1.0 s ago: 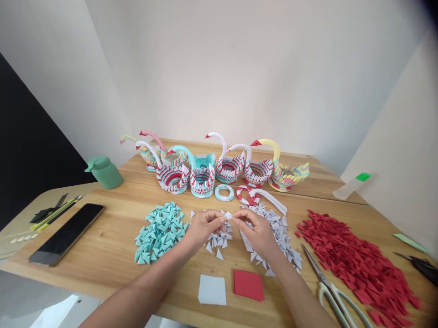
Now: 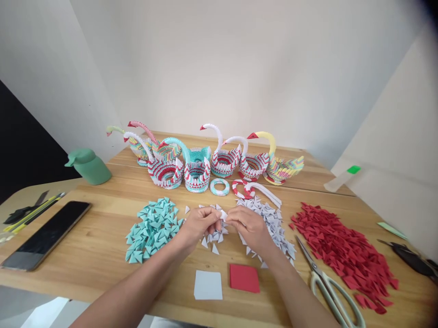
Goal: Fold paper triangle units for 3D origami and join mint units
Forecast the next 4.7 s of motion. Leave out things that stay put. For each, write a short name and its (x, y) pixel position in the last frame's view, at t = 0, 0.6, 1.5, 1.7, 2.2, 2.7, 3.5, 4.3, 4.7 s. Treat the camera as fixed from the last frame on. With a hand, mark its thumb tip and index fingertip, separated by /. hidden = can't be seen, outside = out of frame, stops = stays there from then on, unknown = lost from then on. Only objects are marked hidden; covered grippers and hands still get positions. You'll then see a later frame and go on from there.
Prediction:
right hand: (228, 219)/(224, 224) (228, 218)/(224, 221) (226, 217)/(227, 219) (227, 215)/(229, 215) (227, 216)/(225, 215) (228, 216)/(226, 212) (228, 216)/(229, 223) (232, 210)/(229, 218) (229, 213)/(227, 215)

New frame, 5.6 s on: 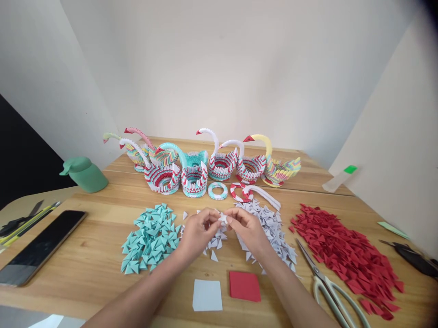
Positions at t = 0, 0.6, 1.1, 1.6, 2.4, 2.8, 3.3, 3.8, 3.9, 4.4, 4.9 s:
left hand: (222, 221)/(220, 218) (219, 220)/(223, 223) (222, 222)/(225, 224) (219, 221)/(222, 224) (216, 224)/(226, 213) (217, 219)/(218, 206) (216, 223)/(222, 209) (216, 222)/(223, 210) (216, 223)/(226, 211) (219, 221)/(225, 212) (220, 219)/(225, 221)

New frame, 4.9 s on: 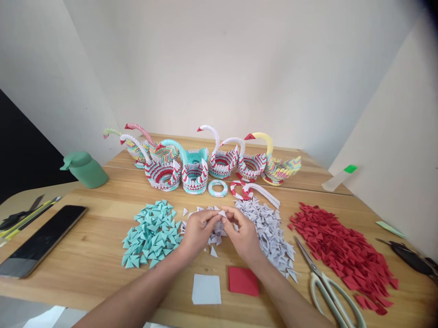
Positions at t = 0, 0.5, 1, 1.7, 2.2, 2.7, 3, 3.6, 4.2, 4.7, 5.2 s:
left hand: (219, 216)/(225, 218) (219, 215)/(217, 223) (221, 218)/(220, 221) (225, 218)/(224, 217) (220, 217)/(220, 224) (222, 219)/(221, 224) (222, 222)/(222, 226) (223, 219)/(221, 224) (224, 214)/(223, 220) (221, 218)/(226, 218) (220, 217)/(221, 225)
right hand: (224, 219)/(220, 210) (223, 215)/(222, 216) (223, 215)/(223, 216) (225, 213)/(225, 214) (226, 213)/(225, 213) (223, 215)/(223, 219) (225, 214)/(225, 222) (225, 215)/(225, 218) (229, 217)/(220, 211) (227, 217)/(225, 218) (224, 219)/(224, 222)

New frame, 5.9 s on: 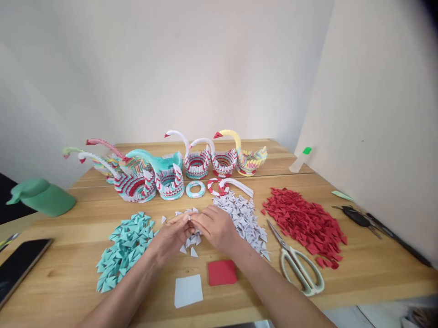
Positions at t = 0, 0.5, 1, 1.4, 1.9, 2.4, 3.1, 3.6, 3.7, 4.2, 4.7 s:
small white folded paper unit: (190, 218) (186, 213) (190, 219) (190, 220) (191, 221) (192, 223) (194, 225) (187, 218) stops
scissors with cream handles: (287, 249) (289, 251) (255, 252) (229, 253) (230, 252) (231, 251) (231, 252) (226, 251) (226, 251) (225, 249) (220, 249)
left hand: (189, 216)/(194, 214) (184, 212)/(189, 210) (188, 216)/(194, 217) (188, 216)/(195, 218) (188, 217)/(196, 218) (189, 218)/(197, 219) (193, 221)/(201, 222) (184, 213)/(192, 215) stops
right hand: (195, 221)/(193, 223) (289, 249)/(283, 242) unknown

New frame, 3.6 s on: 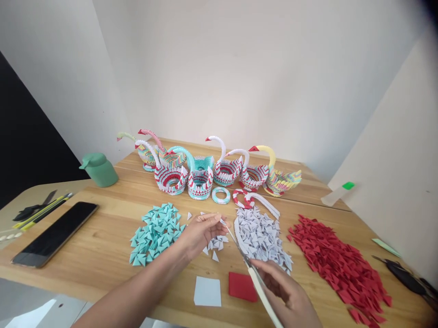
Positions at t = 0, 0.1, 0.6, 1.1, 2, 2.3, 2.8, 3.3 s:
scissors with cream handles: (249, 265) (248, 265) (247, 263) (242, 262) (247, 265) (246, 265) (247, 267) (238, 266)
left hand: (221, 216)/(227, 219) (222, 216)/(227, 220) (224, 218)/(230, 221) (222, 216)/(228, 219) (226, 220)/(230, 223) (229, 224)/(232, 228) (224, 218)/(228, 222) (224, 218)/(227, 221)
right hand: (258, 279)/(250, 264) (256, 279)/(247, 265) (255, 277)/(246, 260) (249, 276)/(240, 260) (254, 279)/(246, 264) (252, 276)/(245, 261) (255, 278)/(246, 265) (248, 279)/(240, 260)

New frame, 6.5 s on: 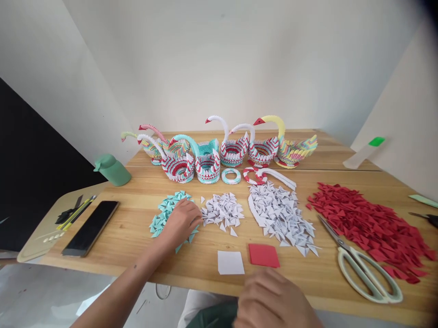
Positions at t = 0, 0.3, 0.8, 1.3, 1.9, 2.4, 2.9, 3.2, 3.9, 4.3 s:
single white paper rectangle: hidden hidden hidden (215, 219) (226, 220) (245, 214) (245, 205) (244, 207) (246, 211) (245, 212)
stack of white paper rectangles: (231, 262) (231, 262) (230, 263) (229, 264) (230, 265) (236, 250) stops
left hand: (203, 219)/(202, 220) (207, 216)/(207, 223) (201, 206)/(209, 207) (217, 221)/(223, 218) (220, 217)/(218, 226) (242, 209)/(237, 219) (248, 216)/(244, 201) (246, 211)/(243, 210) (244, 214)/(245, 216) (244, 214)/(245, 216)
right hand: (240, 315)/(240, 318) (235, 272)/(234, 263) (238, 267)/(235, 271) (240, 261)/(239, 272) (242, 275)/(235, 272) (274, 230)/(264, 224) (254, 205)/(254, 208) (252, 210)/(253, 214) stops

